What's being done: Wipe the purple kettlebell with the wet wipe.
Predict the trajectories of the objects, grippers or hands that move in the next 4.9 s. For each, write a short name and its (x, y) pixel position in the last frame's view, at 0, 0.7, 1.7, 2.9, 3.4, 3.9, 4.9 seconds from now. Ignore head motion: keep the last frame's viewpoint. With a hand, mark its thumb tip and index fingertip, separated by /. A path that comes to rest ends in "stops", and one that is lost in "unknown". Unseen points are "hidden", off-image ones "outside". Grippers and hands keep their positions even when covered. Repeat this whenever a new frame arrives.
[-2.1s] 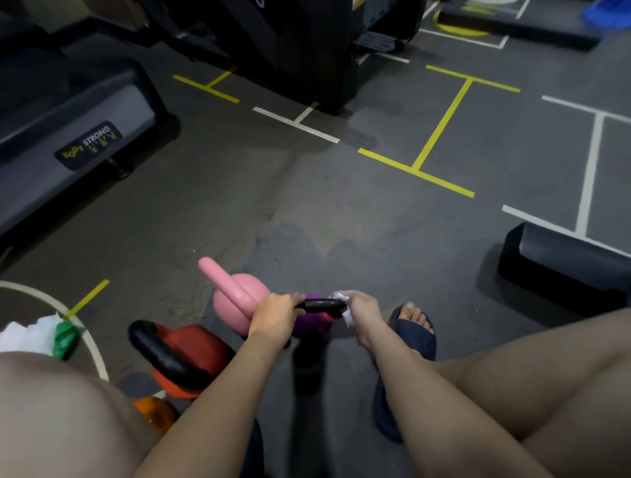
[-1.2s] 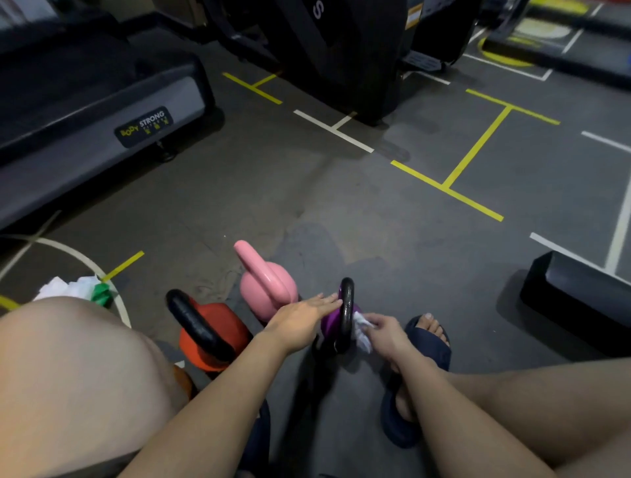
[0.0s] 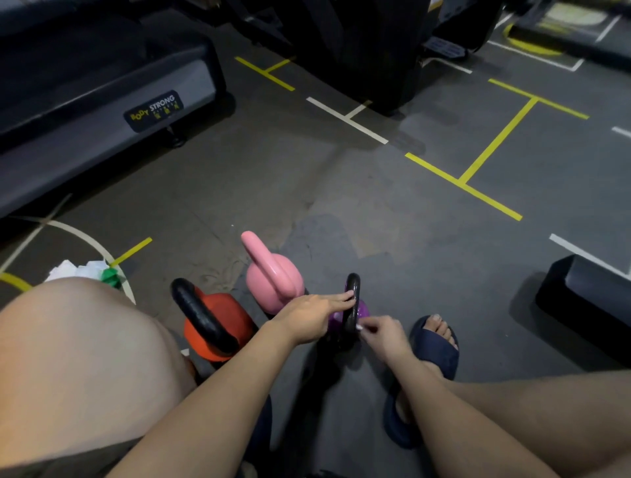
left hand: (321, 314)/(355, 297) (322, 309)/(362, 291) (321, 318)/(359, 291) (324, 331)/(358, 301) (329, 326)/(360, 297) (326, 328)/(357, 297) (347, 324)/(356, 296)
right hand: (359, 333)/(355, 333) (364, 342)/(356, 351) (369, 342)/(349, 336) (353, 334)/(346, 334) (361, 324)/(346, 319) (351, 332)/(341, 335) (368, 334)/(346, 320)

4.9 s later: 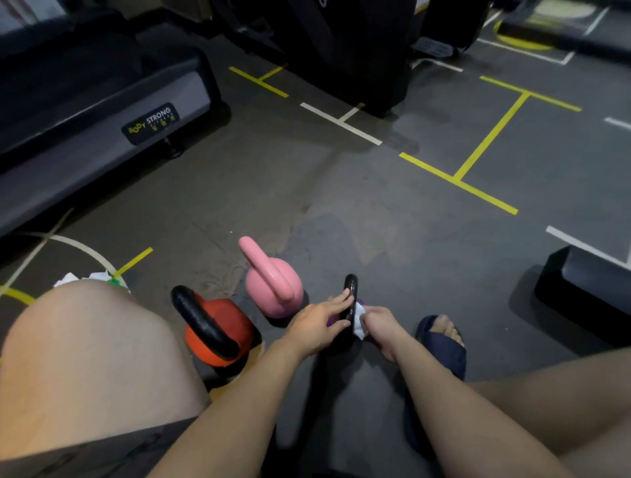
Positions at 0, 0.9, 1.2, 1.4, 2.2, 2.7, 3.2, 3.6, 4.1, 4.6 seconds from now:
white wet wipe: (359, 320) (351, 304) (342, 315) (343, 313) (358, 302) (359, 296) (360, 290) (365, 263) (375, 292) (385, 313)
left hand: (345, 324)/(352, 295) (347, 324)/(328, 309) (352, 325)/(333, 315) (351, 329)/(335, 318) (353, 326)/(339, 313) (353, 325)/(340, 290) (359, 327)/(323, 296) (367, 341)/(342, 310) (331, 313)/(342, 295) (334, 313)/(360, 286)
right hand: (366, 332)/(344, 319) (361, 320)/(342, 305) (358, 334)/(343, 324) (363, 333)/(351, 323) (366, 313)/(348, 305) (367, 310)/(354, 302) (362, 303)/(351, 293) (375, 272)/(365, 255) (382, 297)/(366, 300) (393, 316)/(390, 306)

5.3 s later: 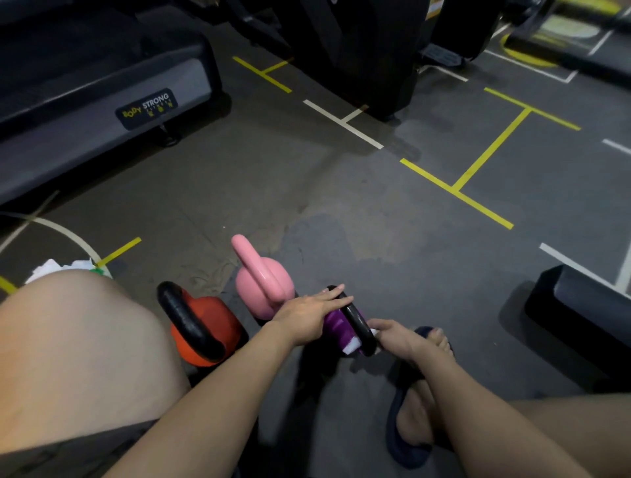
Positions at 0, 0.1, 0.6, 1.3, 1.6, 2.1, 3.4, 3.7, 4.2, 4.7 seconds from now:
purple kettlebell with black handle: (347, 324) (347, 325) (347, 325) (348, 325) (347, 325) (346, 322) (346, 322) (348, 325) (353, 327) (354, 312)
white wet wipe: (355, 344) (355, 344) (352, 339) (356, 341) (354, 346) (350, 337) (330, 306) (348, 306) (386, 326) (372, 311)
left hand: (319, 316)/(352, 294) (319, 317)/(353, 295) (321, 316)/(351, 294) (322, 315)/(352, 294) (322, 317)/(351, 294) (317, 320)/(348, 292) (310, 306)/(341, 283) (322, 309)/(345, 285) (352, 350)/(369, 331) (360, 305)/(354, 292)
right hand: (360, 349)/(355, 346) (362, 346)/(358, 344) (366, 308)/(357, 324) (373, 307)/(362, 327) (366, 318)/(359, 328) (363, 294)/(347, 312) (340, 273)/(335, 288) (347, 283)/(357, 294) (395, 319)/(389, 319) (376, 305)/(368, 308)

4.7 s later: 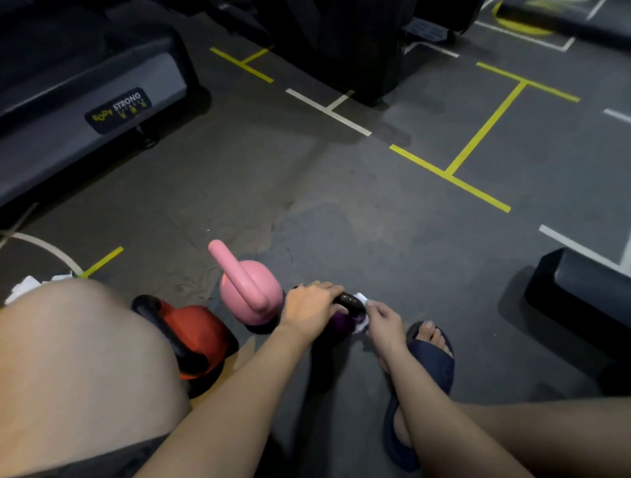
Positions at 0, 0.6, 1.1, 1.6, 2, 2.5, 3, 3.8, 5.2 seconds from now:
purple kettlebell with black handle: (342, 314) (332, 305) (336, 303) (331, 311) (324, 315) (342, 315) (334, 321) (338, 322) (331, 326)
white wet wipe: (361, 311) (350, 294) (353, 293) (343, 295) (342, 304) (360, 298) (344, 299) (365, 309) (326, 306)
left hand: (347, 307)/(341, 293) (334, 285)/(328, 274) (338, 286)/(330, 274) (330, 296)/(327, 281) (321, 300)/(320, 282) (344, 305)/(349, 281) (333, 307)/(336, 271) (317, 310)/(323, 289) (319, 312)/(321, 301)
right hand: (366, 305)/(357, 309) (341, 313)/(343, 290) (329, 303)/(336, 292) (330, 308)/(334, 293) (340, 327)/(338, 295) (349, 318)/(352, 310) (337, 314)/(338, 286) (355, 326)/(362, 319) (322, 312)/(332, 303)

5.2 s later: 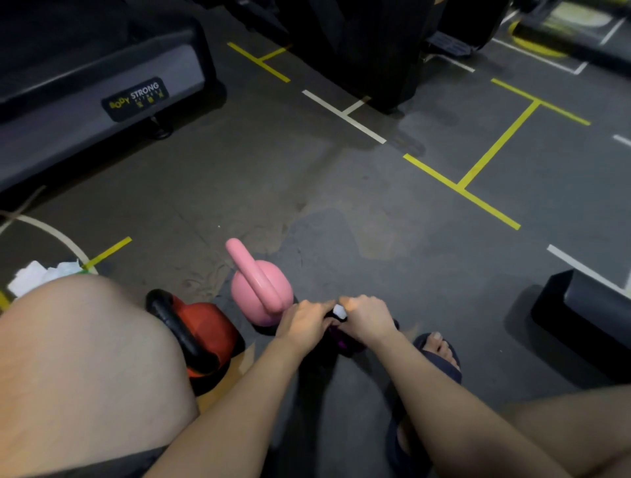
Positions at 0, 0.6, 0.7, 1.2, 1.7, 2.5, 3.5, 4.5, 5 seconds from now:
purple kettlebell with black handle: (345, 333) (347, 331) (348, 333) (347, 331) (345, 331) (347, 333) (356, 331) (355, 329) (362, 325)
white wet wipe: (340, 312) (361, 316) (366, 318) (362, 318) (336, 318) (318, 322) (345, 312) (331, 316) (337, 313)
left hand: (334, 318)/(335, 307) (335, 318)/(328, 311) (334, 317)/(327, 310) (330, 319)/(328, 302) (328, 320)/(332, 306) (314, 334)/(311, 296) (343, 322)/(335, 306) (333, 323)/(335, 305) (342, 319)/(337, 299)
right hand: (336, 318)/(346, 310) (359, 336)/(349, 300) (362, 341)/(356, 304) (366, 325)/(366, 317) (338, 340)/(338, 309) (321, 324)/(320, 319) (370, 325)/(368, 314) (375, 327)/(372, 316) (388, 320)/(384, 304)

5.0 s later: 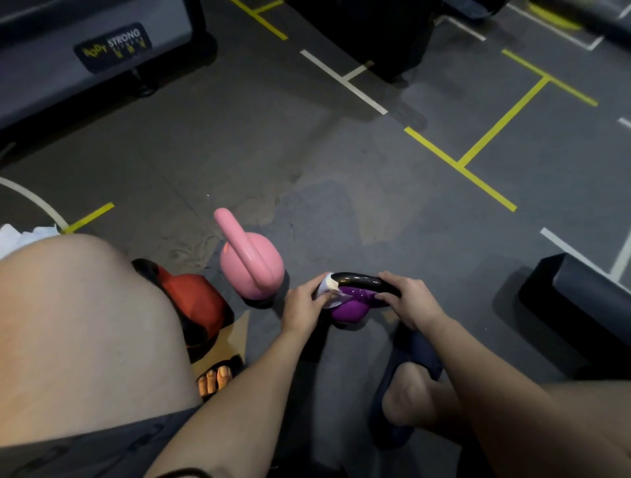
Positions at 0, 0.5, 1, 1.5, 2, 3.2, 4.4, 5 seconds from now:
purple kettlebell with black handle: (353, 301) (353, 300) (351, 303) (344, 303) (356, 306) (333, 291) (311, 217) (303, 243)
white wet wipe: (328, 289) (329, 290) (329, 284) (317, 288) (349, 295) (247, 206) (265, 192) (271, 203)
left hand: (333, 295)/(329, 274) (343, 297)/(333, 285) (340, 291)/(337, 276) (332, 300)/(326, 283) (358, 305)/(342, 300) (244, 205)/(241, 211) (265, 190)/(258, 200) (289, 199)/(270, 203)
right hand: (380, 297)/(377, 280) (378, 297)/(377, 281) (368, 300)/(366, 286) (361, 301)/(356, 285) (362, 303)/(355, 288) (329, 273)/(341, 270) (310, 214)/(329, 200) (284, 232)/(290, 171)

